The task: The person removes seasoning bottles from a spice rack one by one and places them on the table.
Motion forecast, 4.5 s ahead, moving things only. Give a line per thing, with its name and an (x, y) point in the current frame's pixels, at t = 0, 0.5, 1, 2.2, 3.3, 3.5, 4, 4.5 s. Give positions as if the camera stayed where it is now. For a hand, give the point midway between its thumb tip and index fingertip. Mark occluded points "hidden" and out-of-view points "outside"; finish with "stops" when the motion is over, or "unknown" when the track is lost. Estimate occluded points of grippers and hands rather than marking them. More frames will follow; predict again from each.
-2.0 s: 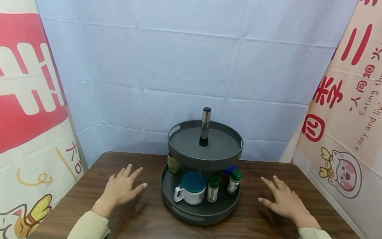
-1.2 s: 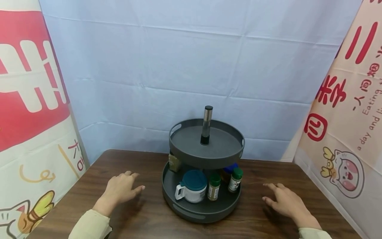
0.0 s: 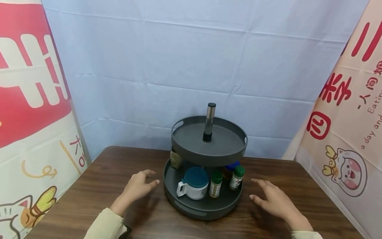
left hand: (162, 177) (166, 173) (172, 174) stops
right hand: (254, 187) (246, 186) (240, 186) (229, 179) (217, 177) (217, 178) (216, 178) (218, 183)

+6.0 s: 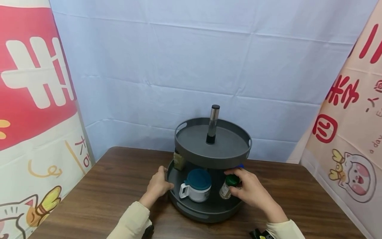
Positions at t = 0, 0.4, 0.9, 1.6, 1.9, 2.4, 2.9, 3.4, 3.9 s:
green-capped spice bottle with tan contents: (229, 187) (244, 189) (257, 191) (263, 197) (266, 195) stops
right hand: (231, 180) (247, 182) (259, 185) (266, 189) (269, 187) stops

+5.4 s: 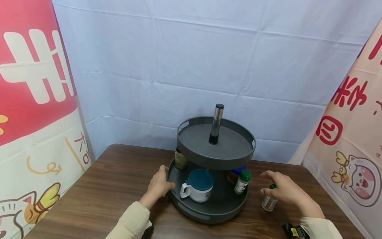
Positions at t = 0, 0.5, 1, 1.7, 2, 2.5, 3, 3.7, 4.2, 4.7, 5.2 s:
green-capped spice bottle with white label: (242, 182) (242, 182) (241, 183) (241, 186) (241, 186) (246, 181) (250, 178) (267, 174) (287, 177) (292, 193) (291, 203)
right hand: (264, 183) (253, 179) (244, 174) (243, 180) (243, 180) (248, 175) (252, 173) (269, 168) (290, 172) (294, 186) (294, 194)

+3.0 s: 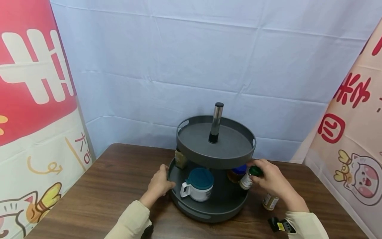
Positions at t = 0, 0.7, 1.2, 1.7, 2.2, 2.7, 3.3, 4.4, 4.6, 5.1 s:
green-capped spice bottle with white label: (250, 177) (267, 174) (288, 176) (293, 193) (292, 202) (292, 203) (293, 204) (298, 205) stops
left hand: (176, 175) (176, 175) (176, 175) (176, 175) (176, 175) (175, 175) (176, 175) (176, 178) (176, 178) (184, 180)
right hand: (253, 172) (270, 168) (291, 171) (296, 185) (295, 193) (295, 194) (294, 194) (290, 189) (287, 188) (271, 183)

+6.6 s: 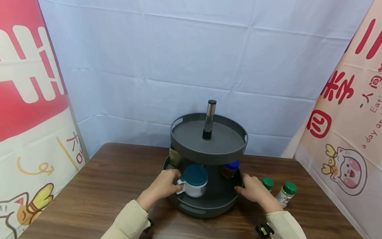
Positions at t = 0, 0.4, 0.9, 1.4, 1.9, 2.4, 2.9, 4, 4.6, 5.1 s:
white seasoning pot with teal lid and handle: (195, 181) (196, 181) (195, 181) (195, 181) (196, 187) (194, 177) (193, 177) (164, 166) (150, 164) (146, 165)
left hand: (187, 182) (186, 184) (184, 185) (185, 183) (183, 181) (180, 175) (180, 175) (153, 169) (139, 168) (136, 170)
right hand: (243, 183) (244, 194) stops

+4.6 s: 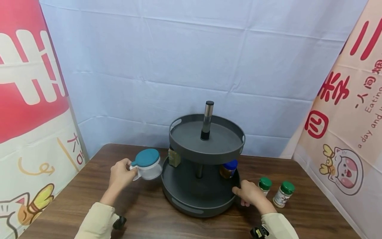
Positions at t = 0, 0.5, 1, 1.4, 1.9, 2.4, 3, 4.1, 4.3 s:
left hand: (138, 169) (135, 170) (135, 172) (136, 173) (136, 174) (136, 175) (135, 174) (144, 173) (149, 176)
right hand: (241, 193) (241, 193) (241, 194) (241, 194) (242, 194) (241, 194) (242, 192) (215, 201) (211, 203)

